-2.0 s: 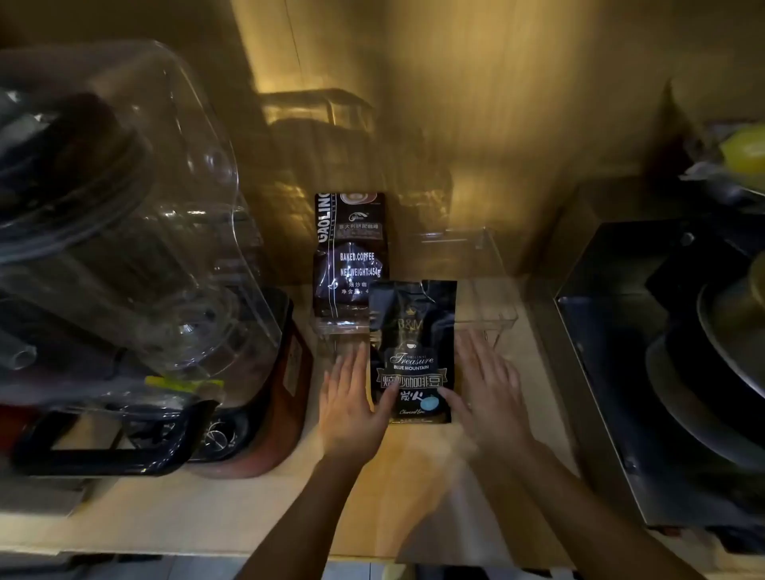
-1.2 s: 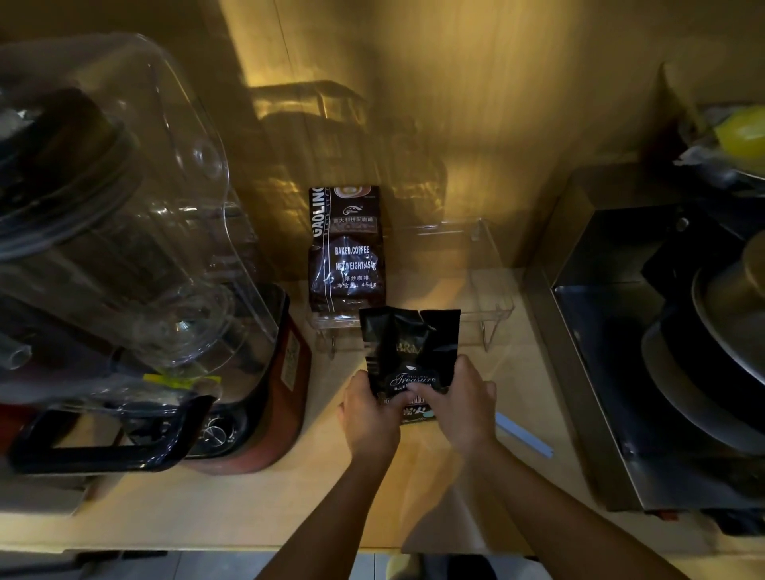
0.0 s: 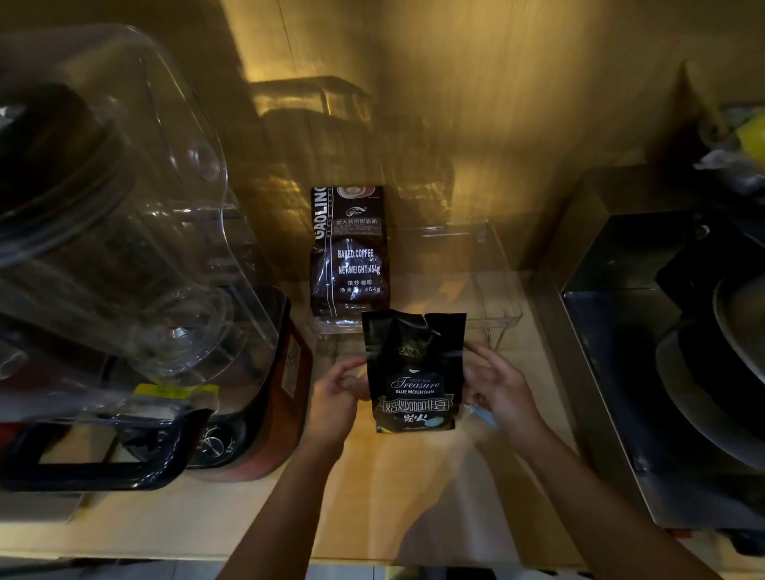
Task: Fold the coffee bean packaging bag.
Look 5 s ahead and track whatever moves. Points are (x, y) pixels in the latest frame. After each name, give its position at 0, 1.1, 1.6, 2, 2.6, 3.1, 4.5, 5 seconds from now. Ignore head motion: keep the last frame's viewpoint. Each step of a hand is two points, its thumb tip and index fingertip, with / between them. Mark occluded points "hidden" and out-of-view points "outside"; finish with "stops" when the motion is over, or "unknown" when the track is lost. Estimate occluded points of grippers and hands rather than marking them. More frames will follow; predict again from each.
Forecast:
black Treasure coffee bean bag: (414, 375) (369, 381) (374, 369) (411, 376) (415, 386) (413, 375) (426, 397) (411, 389)
left hand: (365, 379)/(371, 361) (368, 399)/(364, 402) (404, 393)/(394, 406) (388, 376)/(371, 325) (414, 381)/(413, 362) (376, 358)/(357, 355) (425, 366)/(413, 373) (382, 353)/(382, 352)
right hand: (461, 370)/(459, 347) (399, 398)/(408, 416) (419, 377)/(411, 381) (455, 370)/(439, 371) (415, 379)/(425, 362) (443, 360)/(454, 357) (443, 363)/(435, 364) (439, 349)/(441, 351)

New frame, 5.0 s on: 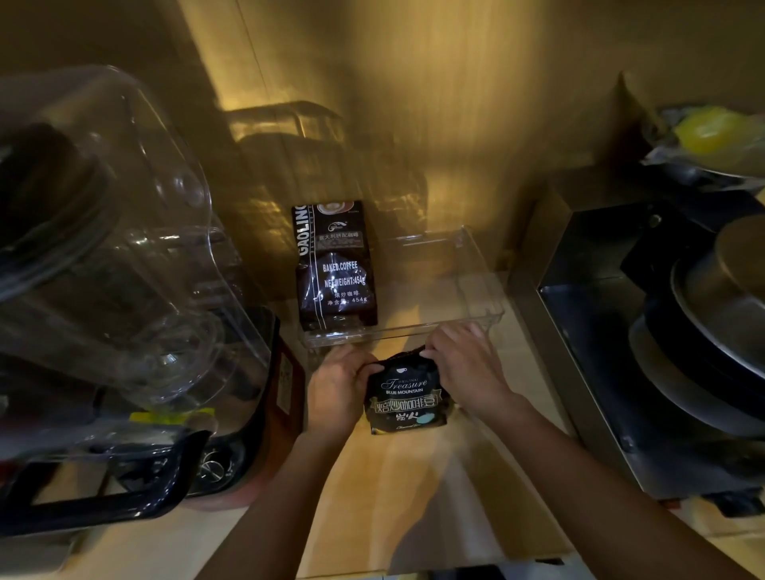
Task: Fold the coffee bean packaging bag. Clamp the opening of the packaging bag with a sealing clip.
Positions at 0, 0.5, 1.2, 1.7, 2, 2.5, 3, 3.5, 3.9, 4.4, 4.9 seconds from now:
black Treasure coffee bean bag: (405, 393) (383, 393) (403, 388) (426, 387) (412, 387) (410, 392) (413, 392) (422, 390) (424, 392) (419, 397) (419, 400)
light blue sealing clip: (461, 394) (461, 394) (461, 394) (461, 394) (461, 394) (461, 394) (461, 394) (461, 394) (496, 407) (505, 347) (485, 353)
left hand: (374, 361)/(374, 359) (363, 367)/(373, 361) (365, 356)/(373, 352) (422, 359)/(425, 355) (384, 351)/(380, 357) (365, 359)/(367, 369) (385, 352)/(385, 362) (424, 348)/(426, 351) (410, 358)/(433, 361) (450, 361)/(449, 344) (438, 344)/(442, 351)
right hand: (428, 352)/(431, 353) (395, 364)/(386, 362) (431, 345)/(440, 354) (448, 340)/(446, 354) (459, 352)/(450, 352) (442, 344)/(441, 352) (444, 346)/(446, 354) (470, 371)/(471, 367) (494, 422)/(498, 419) (480, 376)/(486, 374) (461, 378)/(465, 370)

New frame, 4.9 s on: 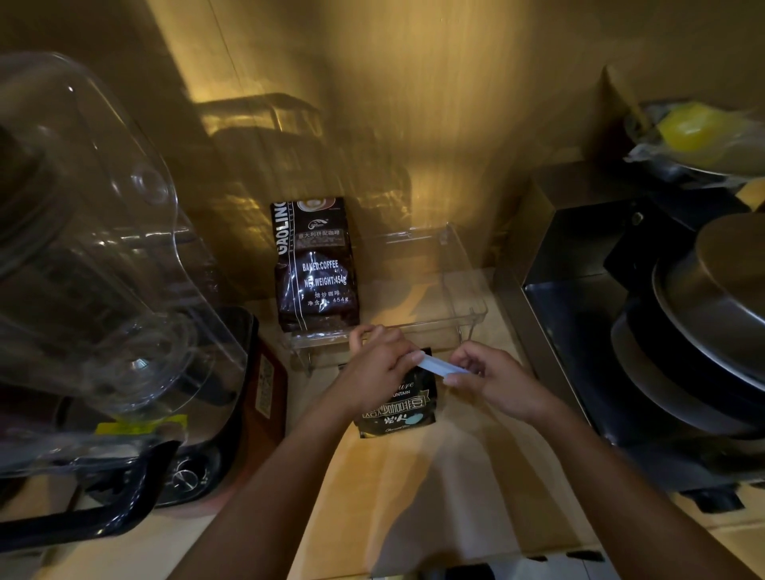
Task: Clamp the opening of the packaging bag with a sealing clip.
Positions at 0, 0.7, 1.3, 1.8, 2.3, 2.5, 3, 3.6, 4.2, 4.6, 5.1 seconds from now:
light blue sealing clip: (448, 370) (459, 367) (466, 362) (509, 345) (480, 376) (452, 381) (416, 396) (425, 393) (370, 388) (363, 384) (367, 374)
left hand: (420, 345)/(424, 352) (418, 338)/(426, 366) (417, 335)/(422, 361) (417, 356)/(413, 360) (402, 357)/(399, 358) (398, 354)/(398, 354) (419, 359)/(423, 364) (416, 360)/(426, 367) (411, 360)/(418, 364) (418, 364)/(423, 369) (390, 374)/(389, 350)
right hand: (444, 379)/(447, 370) (453, 381)/(450, 361) (454, 398)/(470, 390) (487, 377)/(493, 366) (465, 388)/(465, 378) (450, 383)/(443, 345) (422, 386)/(420, 353) (442, 383)/(445, 370) (434, 378)/(433, 364) (419, 381)/(416, 366) (421, 379)/(425, 366)

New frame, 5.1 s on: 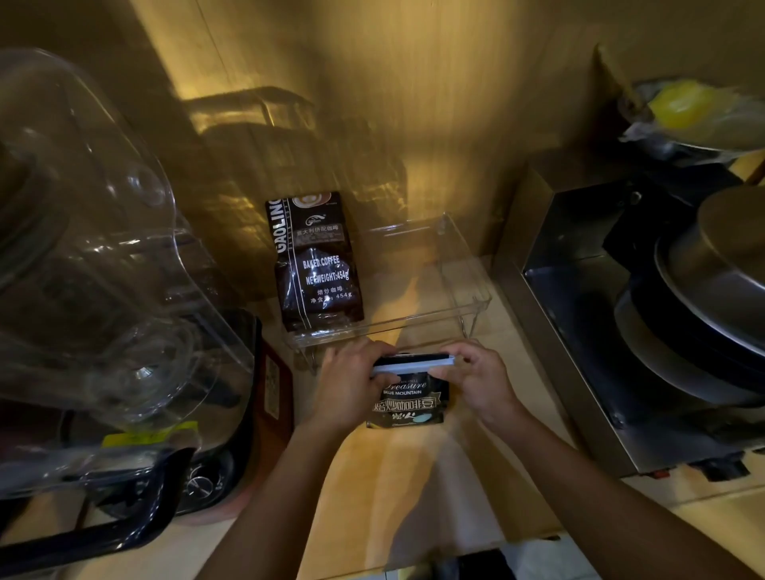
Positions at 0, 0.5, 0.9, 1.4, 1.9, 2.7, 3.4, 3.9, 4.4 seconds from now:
black Treasure coffee bean bag: (408, 396) (410, 395) (414, 394) (413, 392) (418, 392) (414, 393) (412, 400) (409, 397) (423, 388)
light blue sealing clip: (404, 365) (412, 364) (415, 364) (414, 362) (418, 363) (409, 366) (422, 362) (420, 366) (416, 361)
left hand: (399, 367)/(397, 343) (416, 364)/(413, 349) (410, 364)/(408, 356) (394, 365)/(389, 352) (392, 362)/(390, 354) (392, 368)/(386, 356) (393, 370)/(386, 360) (385, 374)/(385, 371) (409, 404)/(374, 349)
right hand: (431, 370)/(434, 356) (431, 370)/(432, 356) (424, 366)/(426, 355) (439, 361)/(439, 354) (434, 359)/(434, 344) (425, 363)/(426, 354) (400, 366)/(392, 357) (404, 384)/(398, 372) (441, 379)/(426, 322)

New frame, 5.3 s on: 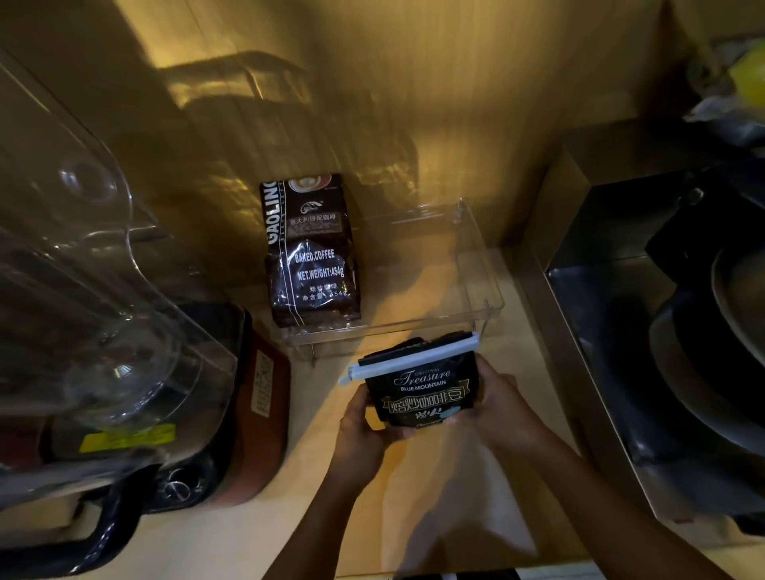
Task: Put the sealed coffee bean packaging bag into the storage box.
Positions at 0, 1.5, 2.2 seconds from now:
black Treasure coffee bean bag: (422, 386) (431, 226) (410, 186)
light blue sealing clip: (412, 360) (418, 181) (398, 142)
left hand: (412, 433)/(391, 381) (430, 260)/(385, 234) (412, 202)/(365, 190)
right hand: (444, 422)/(446, 354) (450, 277)/(471, 234) (428, 231)/(451, 200)

